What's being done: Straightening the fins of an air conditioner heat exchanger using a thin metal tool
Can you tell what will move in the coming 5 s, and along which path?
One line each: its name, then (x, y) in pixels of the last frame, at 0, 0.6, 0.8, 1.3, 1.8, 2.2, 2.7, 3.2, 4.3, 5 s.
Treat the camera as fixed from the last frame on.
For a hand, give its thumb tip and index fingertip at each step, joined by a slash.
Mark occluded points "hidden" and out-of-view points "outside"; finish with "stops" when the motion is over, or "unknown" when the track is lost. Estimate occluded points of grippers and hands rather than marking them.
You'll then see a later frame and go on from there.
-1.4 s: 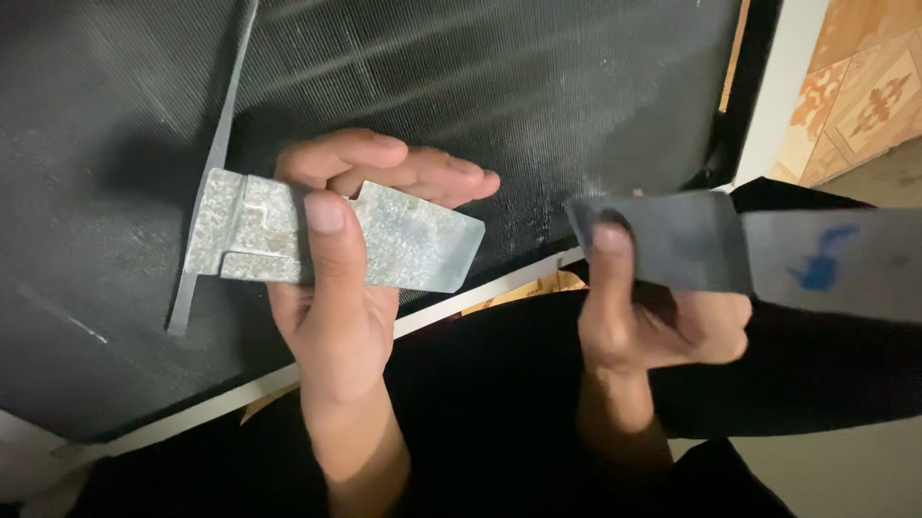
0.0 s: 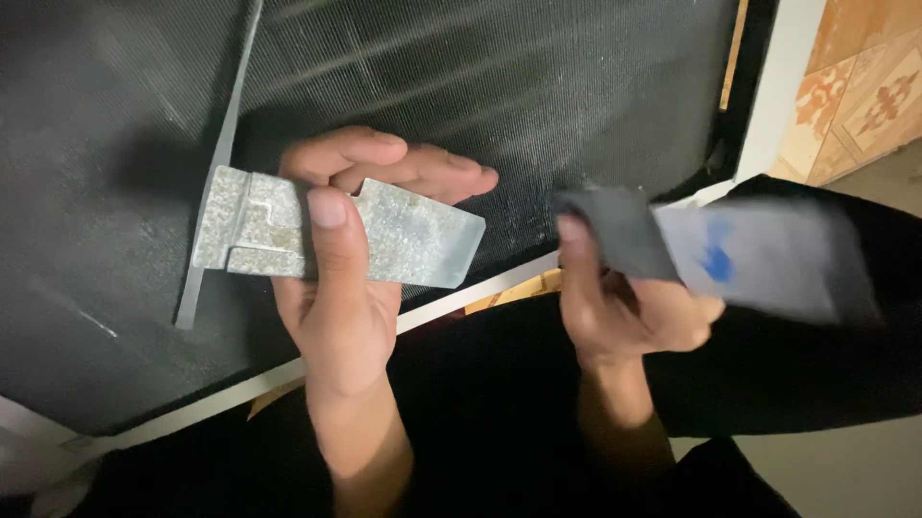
bent gray metal plate with blue mark: (699, 252) (700, 215) (691, 212) (694, 208) (693, 207) (683, 211) (763, 234) (703, 205) (701, 184) (714, 175)
left hand: (330, 195)/(389, 142) (326, 193)/(386, 141) (328, 192)/(390, 142) (329, 185)/(389, 134) (328, 188)/(387, 137) (330, 187)/(390, 136) (327, 189)/(383, 139) (331, 188)/(390, 141) (330, 187)/(389, 134) (322, 175)/(382, 127)
right hand: (583, 218)/(598, 216) (581, 232)/(594, 238) (578, 233)/(594, 252) (574, 223)/(586, 236) (574, 227)/(594, 235) (569, 217)/(588, 220) (625, 212)/(622, 229) (582, 211)/(591, 239) (576, 208)/(589, 225) (589, 202)/(602, 215)

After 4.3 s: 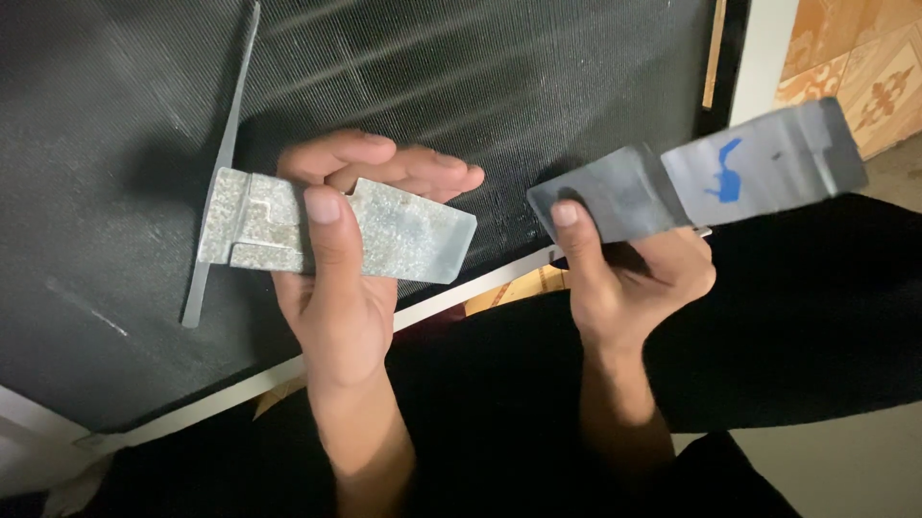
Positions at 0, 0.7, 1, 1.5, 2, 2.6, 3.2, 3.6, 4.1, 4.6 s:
speckled galvanized metal plate: (336, 226) (334, 220) (335, 221) (335, 220) (208, 344) (89, 416) (104, 400) (101, 404) (192, 429) (362, 470)
bent gray metal plate with blue mark: (691, 181) (704, 172) (678, 179) (652, 252) (714, 274) (605, 249) (538, 241) (507, 251) (568, 253) (557, 228)
left hand: (321, 193)/(377, 141) (314, 182)/(371, 135) (318, 183)/(375, 138) (320, 184)/(373, 136) (157, 359)/(224, 254) outside/(43, 372) (4, 410)/(67, 342) outside/(71, 331) (228, 417)/(231, 326) (473, 498)/(368, 385)
right hand: (569, 209)/(583, 224) (583, 202)/(596, 215) (561, 204)/(576, 222) (559, 212)/(577, 219) (649, 215)/(689, 220) (536, 237)/(577, 205) (483, 253)/(510, 201) (443, 269)/(485, 179) (535, 225)/(558, 194) (456, 241)/(468, 202)

